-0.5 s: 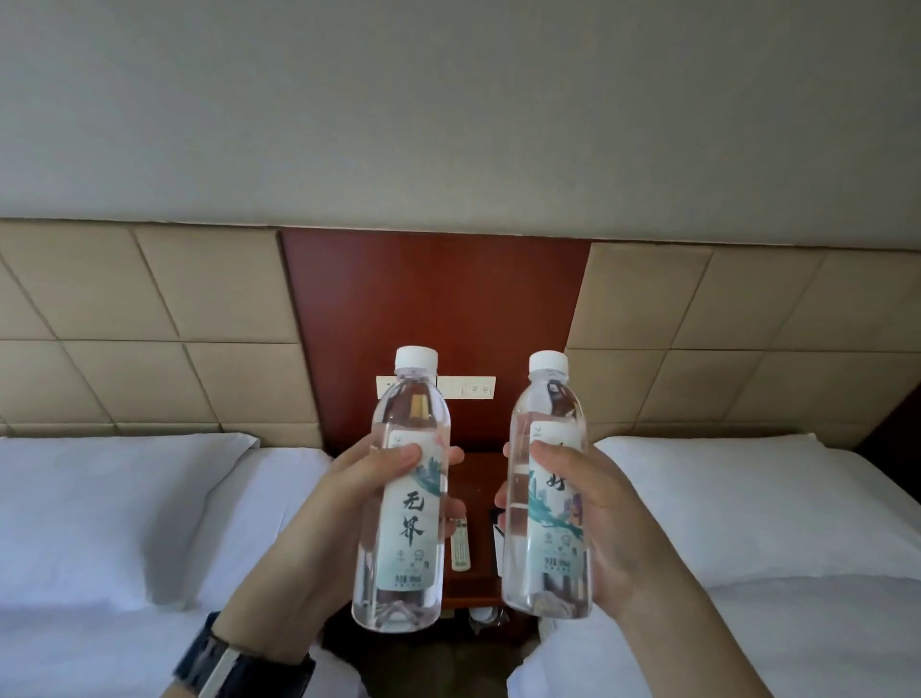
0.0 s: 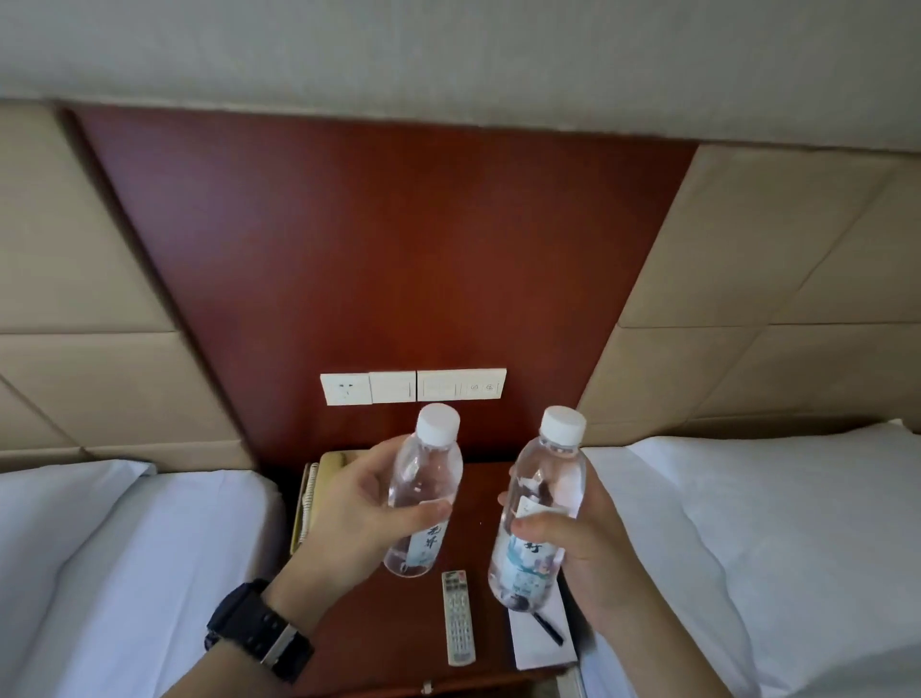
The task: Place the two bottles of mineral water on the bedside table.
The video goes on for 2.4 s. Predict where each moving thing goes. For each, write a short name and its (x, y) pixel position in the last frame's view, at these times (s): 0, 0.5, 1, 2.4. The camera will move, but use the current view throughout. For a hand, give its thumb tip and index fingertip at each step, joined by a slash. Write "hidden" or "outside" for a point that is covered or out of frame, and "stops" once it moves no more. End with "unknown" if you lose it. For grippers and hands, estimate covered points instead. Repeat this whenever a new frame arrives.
clear water bottle with white cap: (422, 496) (443, 497) (450, 491) (445, 458)
clear water bottle with white cap: (538, 515) (485, 500) (481, 486) (478, 455)
left hand: (448, 513)/(438, 454) (450, 509)/(450, 479) (453, 512)/(456, 476) (446, 481)/(446, 448)
right hand: (513, 530)/(516, 469) (473, 511)/(479, 476) (475, 499)/(472, 465) (465, 487)/(475, 457)

